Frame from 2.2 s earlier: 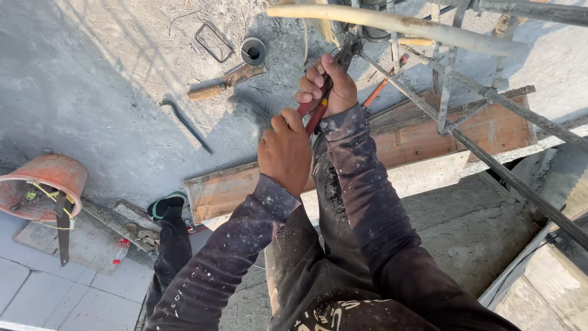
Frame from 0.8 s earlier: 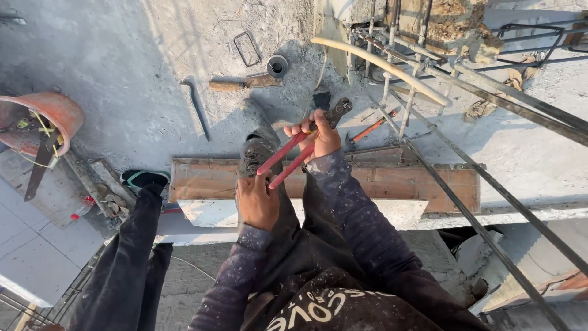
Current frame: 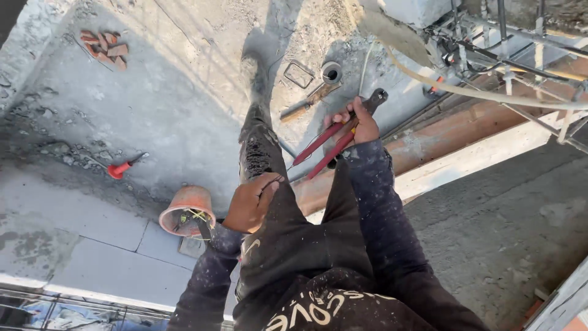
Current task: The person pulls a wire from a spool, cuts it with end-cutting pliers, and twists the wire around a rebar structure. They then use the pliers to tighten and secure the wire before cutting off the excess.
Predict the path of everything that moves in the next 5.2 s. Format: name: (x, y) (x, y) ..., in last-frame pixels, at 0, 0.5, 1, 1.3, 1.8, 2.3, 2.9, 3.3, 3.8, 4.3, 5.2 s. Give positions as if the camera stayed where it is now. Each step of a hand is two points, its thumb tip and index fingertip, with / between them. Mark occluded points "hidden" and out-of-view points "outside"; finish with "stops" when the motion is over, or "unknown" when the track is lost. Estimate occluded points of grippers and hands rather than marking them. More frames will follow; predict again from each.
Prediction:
red-handled end-cutting pliers: (349, 126) (367, 124) (361, 113) (348, 108) (352, 90) (341, 114) (330, 135) (389, 156) stops
length of thin dark tie wire: (288, 168) (292, 130) (329, 93) (301, 95) (333, 72) (333, 73) (377, 87) (415, 121) (398, 149) (393, 151) (387, 104)
left hand: (275, 184)/(279, 178) (281, 128)/(281, 144) (294, 77)/(290, 83) (282, 95)/(285, 90) (334, 75)/(342, 69) (329, 75)/(330, 71) (362, 89)/(369, 85) (376, 112)/(407, 110) (339, 135)/(371, 136) (322, 168)/(338, 164) (312, 41)/(310, 37)
right hand: (361, 102)/(354, 112) (391, 106)/(380, 115) (375, 102)/(369, 108) (359, 89)/(350, 94) (362, 68)/(348, 69) (348, 105)/(335, 87) (333, 108)/(337, 93) (493, 154)/(461, 141) (495, 174)/(477, 166) (489, 162)/(468, 147) (481, 131)/(463, 131)

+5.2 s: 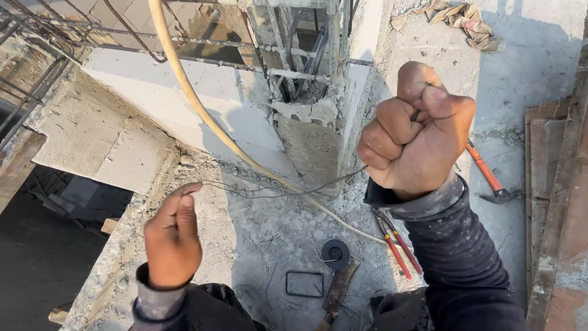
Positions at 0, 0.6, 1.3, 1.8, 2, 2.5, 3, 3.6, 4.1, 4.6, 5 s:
length of thin dark tie wire: (303, 192) (329, 210) (362, 214) (362, 218) (320, 172) (349, 199) (327, 168) (342, 178) (368, 209) (390, 230) (373, 193)
left hand: (208, 217)/(212, 214) (214, 242)/(218, 226) outside outside (204, 214)/(214, 204) (301, 301)/(300, 298) (144, 231)/(176, 250) (282, 248)/(283, 249) (314, 318)/(319, 321) outside (288, 303)/(290, 245)
right hand: (435, 87)/(423, 113) (406, 73)/(389, 84) (430, 57)/(413, 89) (456, 43)/(432, 77) (445, 47)/(429, 85) (423, 50)/(399, 78) (415, 53)/(417, 87) (415, 61)/(410, 91) (455, 57)/(451, 95) (482, 79)/(465, 110) (500, 55)/(482, 87)

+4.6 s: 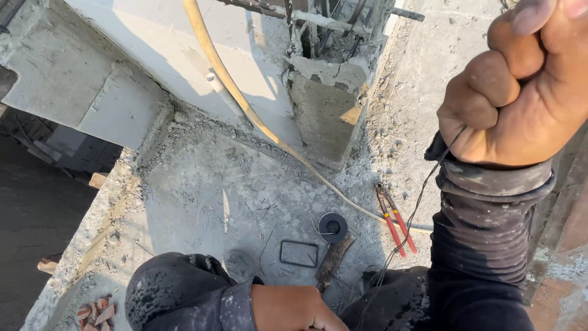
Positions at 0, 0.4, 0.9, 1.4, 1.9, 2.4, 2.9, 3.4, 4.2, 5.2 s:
length of thin dark tie wire: (415, 210) (395, 164) (373, 125) (371, 126) (392, 110) (395, 103) (302, 119) (295, 130) (281, 103) (176, 133)
left hand: outside (292, 279)/(295, 217) (260, 99)/(203, 50) (311, 98)/(303, 66) (369, 88)/(340, 52) (356, 139)/(350, 101) (292, 129)/(300, 121) (293, 137)/(298, 128) (284, 116)/(286, 108) (249, 42)/(231, 15)
right hand: (574, 17)/(541, 62) outside/(566, 32) (527, 22)/(482, 44) (532, 14)/(484, 39) (573, 0)/(516, 37) outside/(587, 50) (343, 43)/(302, 53) (328, 58)/(295, 69) (311, 27)/(291, 37) (255, 39)/(278, 2)

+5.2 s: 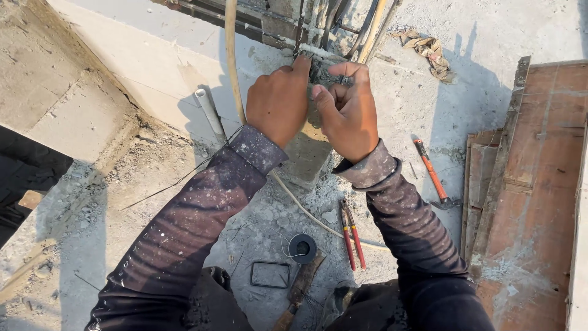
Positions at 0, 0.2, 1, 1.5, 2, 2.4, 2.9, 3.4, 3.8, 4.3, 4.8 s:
length of thin dark tie wire: (223, 147) (224, 131) (233, 131) (318, 72) (214, 160) (328, 76) (227, 159) (245, 129) (236, 133) (231, 181) (258, 209)
left hand: (307, 90)/(300, 68) (303, 90)/(301, 68) (304, 87)/(299, 69) (320, 74)/(311, 83) (324, 75)/(315, 80) (324, 77)/(315, 86) (335, 72)/(326, 75) (345, 75)/(338, 71) (337, 78)/(334, 72) (337, 82)/(331, 93) (357, 179)/(324, 115)
right hand: (316, 89)/(338, 68) (319, 99)/(338, 60) (323, 63)/(340, 30) (340, 71)/(356, 40) (346, 77)/(346, 66) (342, 80)/(343, 66) (356, 71)/(355, 63) (366, 69)/(365, 65) (355, 80)/(356, 68) (326, 112)/(334, 83) (325, 134)/(308, 87)

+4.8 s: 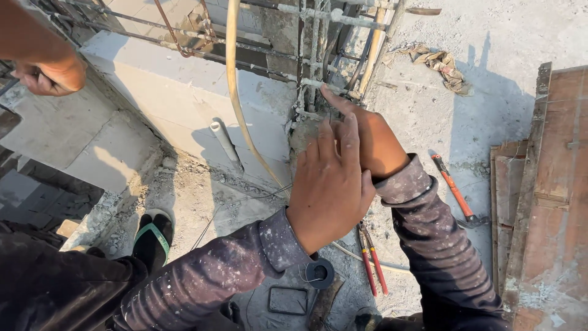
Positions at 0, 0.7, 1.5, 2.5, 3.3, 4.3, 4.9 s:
length of thin dark tie wire: (265, 195) (235, 182) (249, 188) (255, 194) (268, 200) (227, 187) (275, 124)
left hand: (365, 175)/(346, 111) (322, 175)/(312, 123) (320, 172)/(317, 132) (338, 158)/(331, 137) (349, 168)/(343, 135) (297, 170)/(311, 148) (275, 125)/(280, 123)
right hand: (337, 131)/(327, 86) (322, 104)/(296, 90) (299, 106)/(278, 100) (292, 114)/(289, 111) (293, 127)/(293, 117) (320, 127)/(325, 119) (340, 142)/(326, 135)

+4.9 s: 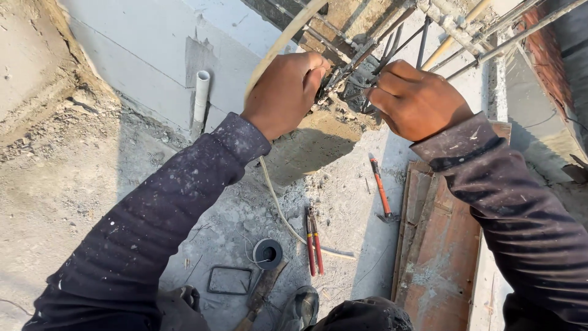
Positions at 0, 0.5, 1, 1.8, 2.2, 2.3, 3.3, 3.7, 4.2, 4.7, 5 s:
red-handled end-cutting pliers: (312, 235) (312, 235) (312, 235) (412, 211) (424, 185) (394, 166) (355, 152) (345, 146) (341, 144) (350, 143) (361, 137)
length of thin dark tie wire: (338, 74) (396, 62) (443, 130) (443, 130) (443, 130) (443, 130) (443, 130) (443, 130) (421, 149) (420, 152) (423, 159)
left hand: (322, 70)/(324, 67) (363, 63)/(365, 42) (385, 140)/(409, 75) (424, 212)/(425, 167) (470, 210)/(469, 196) (456, 203)/(458, 198) (371, 180)/(381, 167) (410, 133)/(398, 100) (374, 187)/(356, 190) (369, 224)/(370, 177) (356, 218)/(379, 166)
right hand: (387, 107)/(377, 96) (440, 147)/(450, 145) (315, 230)/(332, 204) (372, 232)/(379, 220) (402, 225)/(452, 185) (391, 226)/(415, 164) (348, 213)/(346, 178) (341, 208)/(346, 175) (337, 201)/(342, 172) (351, 200)/(340, 170) (381, 170)/(360, 153)

